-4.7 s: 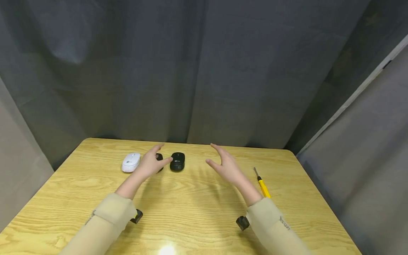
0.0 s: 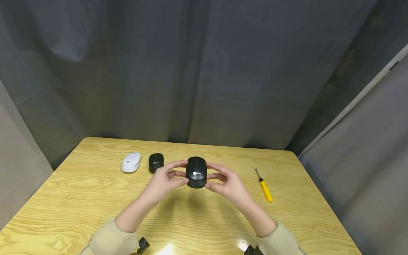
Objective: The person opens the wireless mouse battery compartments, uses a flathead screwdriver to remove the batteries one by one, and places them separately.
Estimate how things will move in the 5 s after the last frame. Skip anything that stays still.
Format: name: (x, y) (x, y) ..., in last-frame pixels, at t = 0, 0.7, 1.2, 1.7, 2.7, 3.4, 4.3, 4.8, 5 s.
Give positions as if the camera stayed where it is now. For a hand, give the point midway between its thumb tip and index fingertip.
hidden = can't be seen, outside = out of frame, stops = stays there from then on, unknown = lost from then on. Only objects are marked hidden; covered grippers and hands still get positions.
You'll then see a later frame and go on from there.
black wireless mouse: (196, 172) (199, 186) (199, 189) (197, 187) (196, 190) (195, 197) (197, 201) stops
black battery cover: hidden hidden hidden hidden (198, 177) (197, 181) (199, 186) stops
left hand: (195, 170) (196, 184) (196, 186) (196, 186) (196, 186) (196, 188) (198, 191) stops
right hand: (211, 174) (213, 186) (212, 189) (211, 188) (211, 186) (210, 189) (206, 188) stops

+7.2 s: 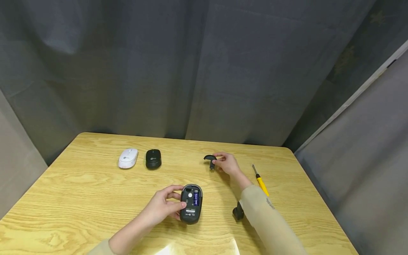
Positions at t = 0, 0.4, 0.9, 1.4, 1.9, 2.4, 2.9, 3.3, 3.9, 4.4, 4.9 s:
black wireless mouse: (191, 204) (191, 204) (192, 203) (191, 201) (190, 197) (189, 195) (191, 196) (192, 201) (193, 211) (196, 208) (200, 194)
blue battery: (196, 199) (195, 198) (197, 198) (195, 196) (194, 191) (194, 189) (196, 190) (198, 197) (200, 209) (203, 207) (207, 194)
left hand: (193, 193) (193, 193) (193, 193) (192, 191) (191, 187) (190, 185) (192, 186) (195, 190) (198, 197) (197, 195) (202, 193)
right hand: (218, 157) (219, 159) (218, 161) (221, 155) (221, 152) (215, 160) (208, 174) (206, 183) (204, 193) (207, 192) (215, 183)

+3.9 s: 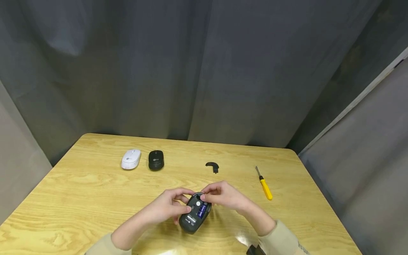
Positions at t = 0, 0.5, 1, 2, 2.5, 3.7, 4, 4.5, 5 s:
black wireless mouse: (195, 212) (198, 210) (203, 196) (199, 187) (194, 186) (188, 189) stops
blue battery: (202, 210) (205, 208) (210, 196) (205, 190) (199, 190) (193, 192) stops
left hand: (200, 199) (200, 197) (204, 195) (206, 186) (202, 186) (195, 188) stops
right hand: (207, 195) (210, 193) (218, 184) (216, 181) (222, 176) (263, 177) (266, 179) stops

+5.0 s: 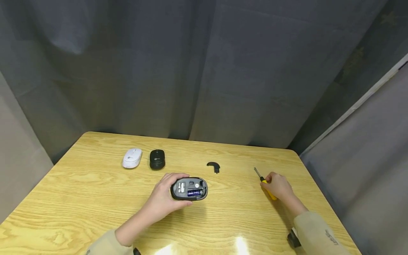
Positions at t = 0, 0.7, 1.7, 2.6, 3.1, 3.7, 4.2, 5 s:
yellow-handled screwdriver: (265, 183) (263, 177) (251, 170) (237, 183) (229, 189) (227, 192) stops
right hand: (269, 182) (266, 177) (254, 170) (240, 184) (233, 190) (231, 192) stops

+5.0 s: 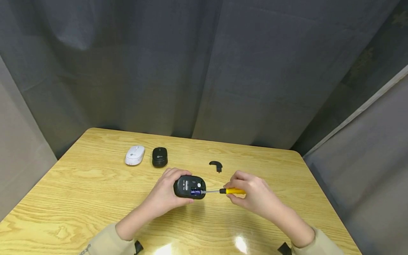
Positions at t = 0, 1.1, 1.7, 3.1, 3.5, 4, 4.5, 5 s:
yellow-handled screwdriver: (228, 191) (227, 191) (229, 189) (233, 182) (241, 176) (255, 170) (264, 172) (268, 176)
blue battery: (196, 192) (196, 193) (194, 189) (192, 186) (192, 187) stops
left hand: (200, 187) (199, 188) (196, 184) (196, 181) stops
right hand: (232, 192) (230, 191) (232, 189) (235, 182) (244, 175) (257, 170) (266, 170) (271, 175)

